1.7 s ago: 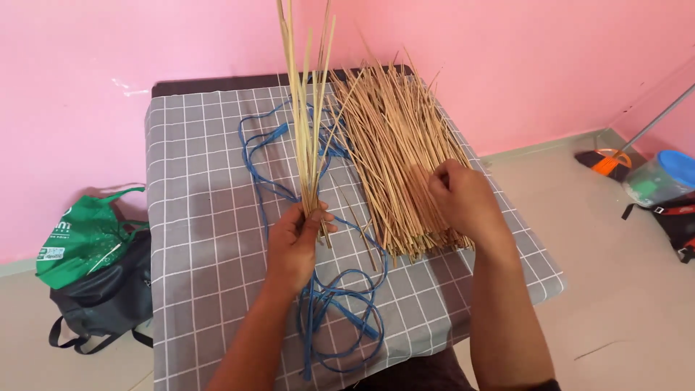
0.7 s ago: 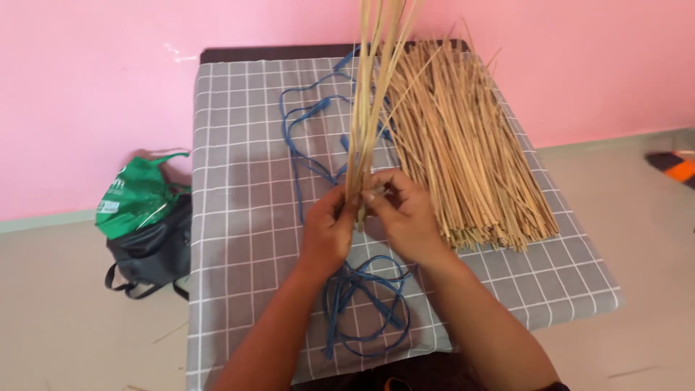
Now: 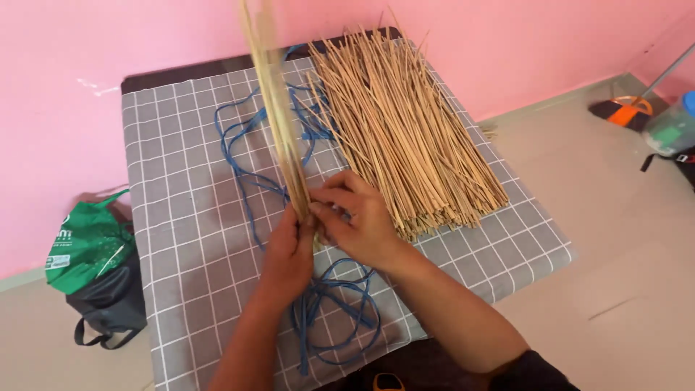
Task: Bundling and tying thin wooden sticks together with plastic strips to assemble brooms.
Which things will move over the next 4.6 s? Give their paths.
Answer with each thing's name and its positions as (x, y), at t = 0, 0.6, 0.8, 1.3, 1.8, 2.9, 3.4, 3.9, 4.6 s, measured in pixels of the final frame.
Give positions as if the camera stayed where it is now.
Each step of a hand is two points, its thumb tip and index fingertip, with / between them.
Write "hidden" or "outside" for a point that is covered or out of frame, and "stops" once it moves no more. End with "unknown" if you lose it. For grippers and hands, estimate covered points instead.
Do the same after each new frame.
small bundle of thin wooden sticks: (282, 130) (314, 131) (301, 130) (317, 130) (300, 129) (225, 145) (207, 156) (227, 148) (217, 157)
single thin wooden stick: hidden hidden hidden hidden hidden (297, 133) (299, 133) (283, 126) (249, 141)
left hand: (310, 216)/(319, 209) (320, 226)/(325, 217) (317, 222)/(321, 215) (320, 224)/(328, 218) (315, 219)/(323, 210) (303, 207)/(299, 190) (303, 198)/(307, 190) (313, 208)/(302, 183) (301, 205)/(303, 191)
right hand: (322, 204)/(315, 193) (415, 184)/(424, 175) (412, 177)/(428, 180) (421, 173)/(437, 174) (458, 159)/(463, 156) (303, 205)/(299, 199) (305, 206)/(296, 197) (318, 207)/(305, 180) (342, 190)/(335, 166)

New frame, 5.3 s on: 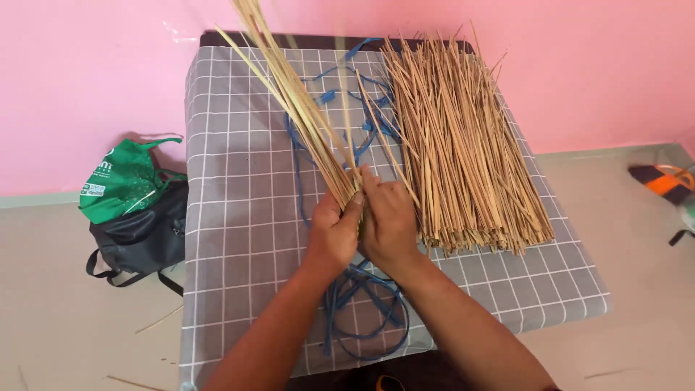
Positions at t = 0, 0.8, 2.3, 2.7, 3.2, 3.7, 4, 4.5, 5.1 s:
small bundle of thin wooden sticks: (307, 122) (388, 113) (357, 109) (359, 107) (375, 107) (360, 110) (364, 115) (376, 115) (371, 109)
single thin wooden stick: hidden hidden hidden hidden hidden (445, 123) (402, 118) hidden hidden
left hand: (366, 190)/(359, 166) (378, 206)/(389, 177) (356, 193)/(365, 199) (356, 193)/(367, 198) (361, 197)/(371, 193) (363, 194)/(373, 202) (368, 194)/(375, 175) (363, 198)/(376, 197) (358, 194)/(369, 197)
right hand: (366, 198)/(361, 171) (359, 206)/(362, 164) (423, 188)/(426, 180) (434, 187)/(436, 167) (473, 184)/(463, 149) (433, 172)/(429, 148) (384, 181)/(386, 165) (434, 176)/(433, 168) (468, 181)/(477, 183)

